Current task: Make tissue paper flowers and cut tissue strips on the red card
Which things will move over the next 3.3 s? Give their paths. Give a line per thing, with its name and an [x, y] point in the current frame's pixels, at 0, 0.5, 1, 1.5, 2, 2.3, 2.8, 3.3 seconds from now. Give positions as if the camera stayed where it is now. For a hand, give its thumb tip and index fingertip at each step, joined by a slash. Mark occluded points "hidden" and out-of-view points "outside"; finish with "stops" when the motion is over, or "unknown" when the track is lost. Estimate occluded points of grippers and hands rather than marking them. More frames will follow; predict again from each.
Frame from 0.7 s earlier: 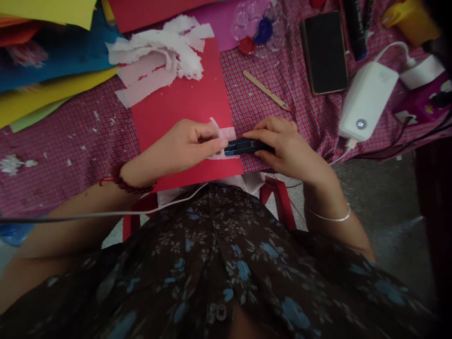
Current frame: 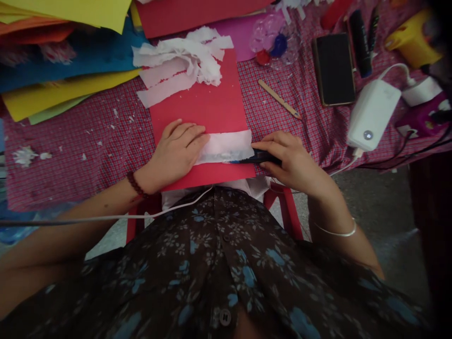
black and blue utility knife: [249, 157] [249, 160] [248, 161] [245, 164] [245, 162] [236, 162] [237, 172] [223, 165]
left hand: [197, 150]/[210, 141] [228, 138]/[237, 118] [204, 110]/[207, 118] [225, 140]/[238, 120] [226, 139]/[237, 118] [228, 141]/[237, 120] [226, 142]/[236, 118] [227, 140]/[236, 115]
right hand: [263, 162]/[246, 150] [262, 165]/[246, 153] [261, 165]/[247, 153] [260, 170]/[246, 157] [260, 167]/[248, 155] [249, 166]/[235, 154] [252, 180]/[240, 163] [241, 171]/[229, 159]

